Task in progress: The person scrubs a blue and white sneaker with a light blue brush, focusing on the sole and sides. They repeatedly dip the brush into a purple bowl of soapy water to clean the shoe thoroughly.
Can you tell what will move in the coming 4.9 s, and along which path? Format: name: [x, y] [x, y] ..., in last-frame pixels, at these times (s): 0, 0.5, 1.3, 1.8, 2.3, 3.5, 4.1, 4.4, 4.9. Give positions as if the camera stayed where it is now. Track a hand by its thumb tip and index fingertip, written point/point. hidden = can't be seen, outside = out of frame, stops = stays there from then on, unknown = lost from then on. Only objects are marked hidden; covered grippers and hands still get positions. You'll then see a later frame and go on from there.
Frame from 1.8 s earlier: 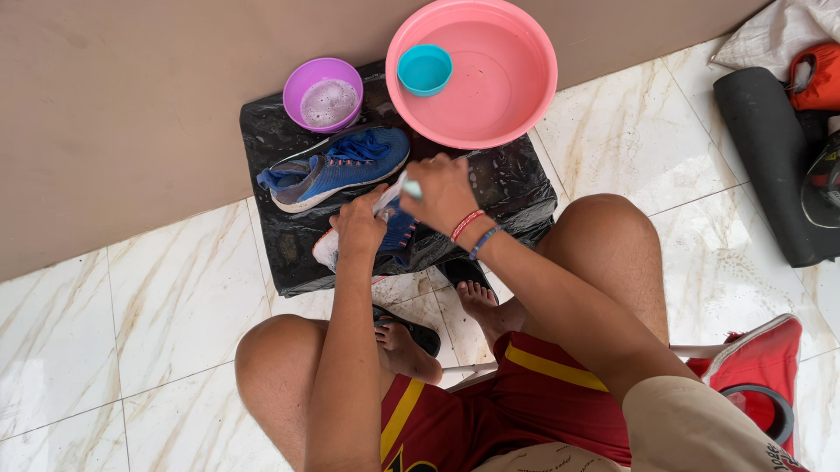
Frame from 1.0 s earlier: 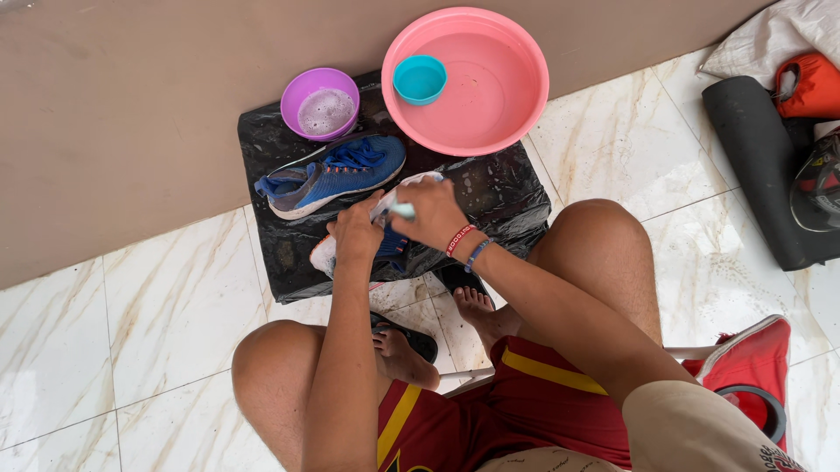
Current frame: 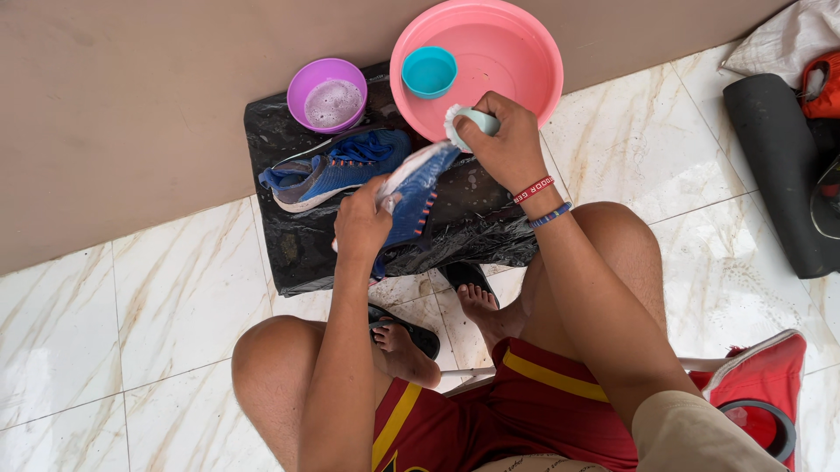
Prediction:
blue and white sneaker: [404, 199] [399, 172] [390, 190] [385, 198] [395, 192] [404, 183] [401, 187] [405, 178] [382, 165]
light blue scrub brush: [469, 126] [451, 124] [430, 131] [441, 131] [425, 148] [419, 139] [425, 156] [434, 143] [449, 138]
left hand: [390, 195]/[390, 174] [380, 175]/[381, 163] [384, 155]/[373, 134] [350, 170]/[359, 158] [383, 162]/[368, 147] [363, 153]/[380, 123] [406, 178]/[384, 131] [412, 170]/[382, 127] [393, 162]/[329, 133]
right hand: [461, 116]/[473, 127] [458, 112]/[461, 130] [427, 126]/[437, 140] [442, 122]/[448, 135] [417, 145]/[430, 152] [410, 135]/[422, 147] [405, 166]/[431, 165] [422, 135]/[437, 146] [443, 116]/[453, 132]

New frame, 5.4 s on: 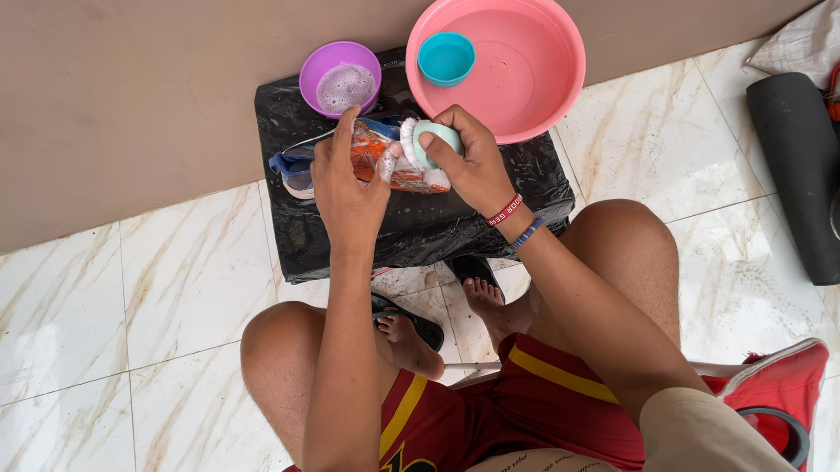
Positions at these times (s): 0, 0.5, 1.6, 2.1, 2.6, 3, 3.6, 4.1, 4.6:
blue and white sneaker: [398, 157] [391, 162] [406, 172] [405, 171] [414, 176] [416, 175] [421, 176] [408, 177] [420, 186]
light blue scrub brush: [428, 143] [425, 149] [434, 158] [440, 156] [428, 163] [429, 156] [435, 155] [433, 171] [436, 165]
left hand: [396, 146]/[352, 107] [369, 145]/[331, 113] [392, 166]/[365, 109] [388, 160]/[359, 115] [419, 179]/[393, 136] [426, 186]/[385, 137] [429, 190]/[390, 141] [423, 192]/[389, 143] [427, 199]/[395, 147]
right hand: [422, 131]/[430, 139] [420, 137]/[427, 143] [422, 161]/[437, 157] [430, 156]/[441, 152] [417, 150]/[424, 159] [420, 141]/[427, 150] [426, 147]/[434, 154] [420, 176]/[440, 175] [422, 167]/[442, 173]

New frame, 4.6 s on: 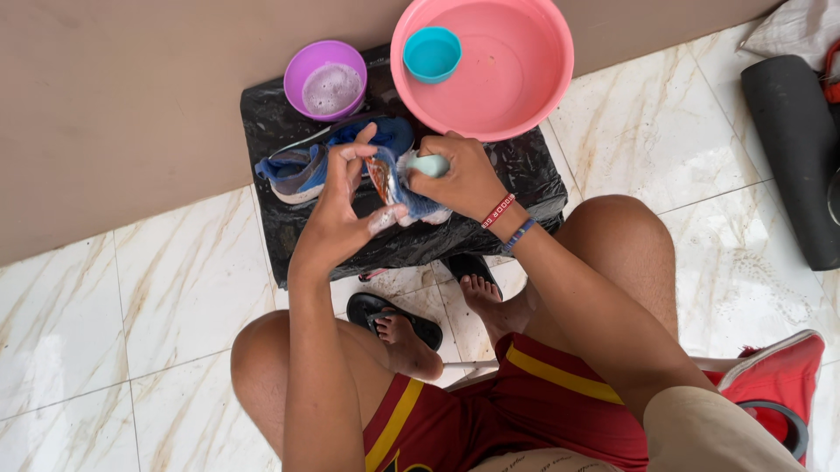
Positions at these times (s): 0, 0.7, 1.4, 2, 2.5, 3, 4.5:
blue and white sneaker: [404, 191] [390, 189] [395, 201] [424, 217] [417, 221] [400, 201] [381, 190]
light blue scrub brush: [423, 168] [454, 158] [433, 154] [412, 175] [406, 184] [450, 136] [453, 128]
left hand: [412, 205]/[378, 153] [343, 192]/[322, 155] [359, 205]/[331, 195] [402, 199]/[403, 205] [405, 194]/[411, 164] [378, 184]/[391, 176] [372, 231]/[367, 161]
right hand: [408, 171]/[429, 176] [449, 146]/[460, 159] [441, 121]/[455, 142] [423, 145]/[432, 162] [414, 158]/[424, 173] [455, 112]/[476, 138] [455, 103]/[478, 133]

